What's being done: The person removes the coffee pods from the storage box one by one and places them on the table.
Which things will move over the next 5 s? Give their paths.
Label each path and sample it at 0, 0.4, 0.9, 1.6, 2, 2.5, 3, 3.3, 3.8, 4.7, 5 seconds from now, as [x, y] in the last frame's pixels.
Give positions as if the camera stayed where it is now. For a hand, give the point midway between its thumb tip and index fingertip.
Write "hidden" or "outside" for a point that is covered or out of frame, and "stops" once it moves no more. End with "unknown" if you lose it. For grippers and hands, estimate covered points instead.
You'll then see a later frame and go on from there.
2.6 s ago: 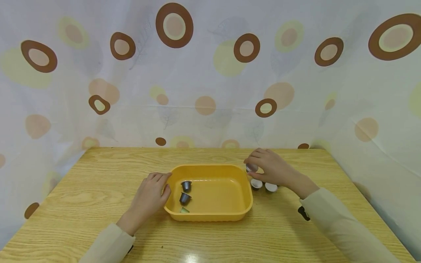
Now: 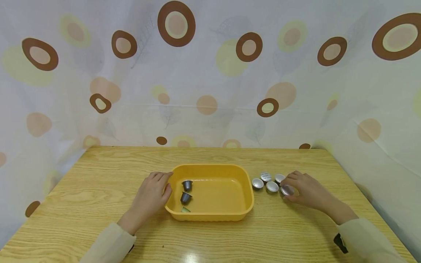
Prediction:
right hand: [284, 190] [284, 192] [284, 191] [285, 190] [282, 185] [274, 181] [260, 178] [253, 177] [237, 180] [215, 190] [209, 191]

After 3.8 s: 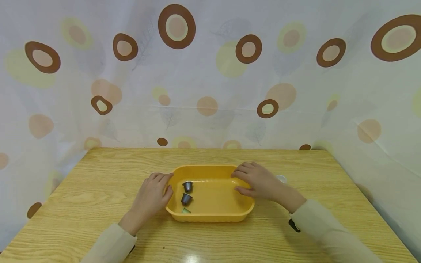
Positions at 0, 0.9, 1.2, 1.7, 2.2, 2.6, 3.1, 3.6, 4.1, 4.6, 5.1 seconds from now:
right hand: [237, 181] [216, 191] [210, 192] [203, 192] [198, 195] [195, 195] [192, 196] [193, 197] [194, 198] stops

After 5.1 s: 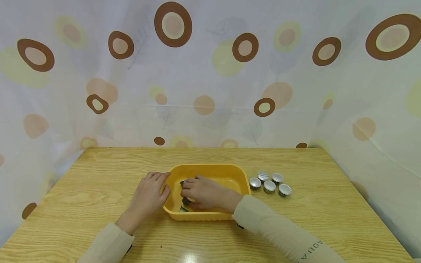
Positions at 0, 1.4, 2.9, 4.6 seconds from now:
dark coffee pod: [187, 200] [211, 190] [247, 171] [261, 194]
right hand: [192, 198] [211, 189] [245, 170] [259, 193]

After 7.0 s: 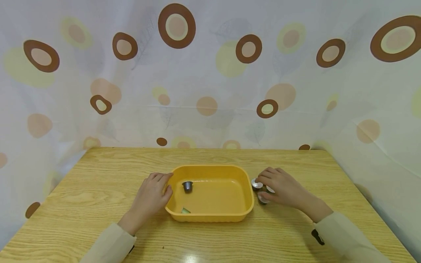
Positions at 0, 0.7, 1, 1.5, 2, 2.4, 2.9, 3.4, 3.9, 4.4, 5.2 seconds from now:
right hand: [260, 186] [249, 181] [243, 181] [232, 186] [222, 192] [214, 196] [203, 200] [194, 202] [191, 204] stops

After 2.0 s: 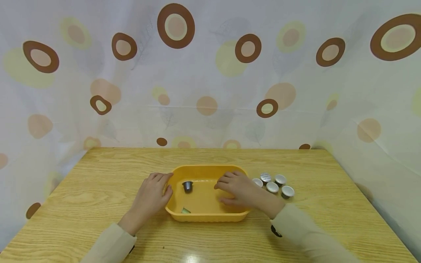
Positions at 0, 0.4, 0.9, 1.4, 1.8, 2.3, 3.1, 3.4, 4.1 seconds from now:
right hand: [222, 192] [214, 196] [203, 200] [194, 202] [191, 204] [188, 204] [189, 206] stops

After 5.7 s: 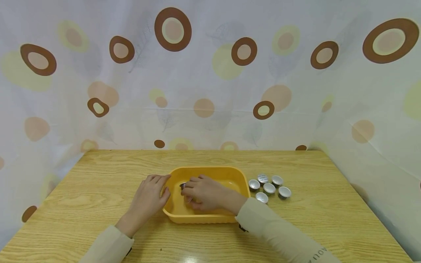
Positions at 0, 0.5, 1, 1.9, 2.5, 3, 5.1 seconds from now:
green coffee pod: [189, 200] [192, 195] [202, 189] [221, 179] [238, 174] [249, 174] [277, 199]
right hand: [192, 197] [197, 192] [205, 188] [223, 179] [239, 174] [249, 174] [275, 197]

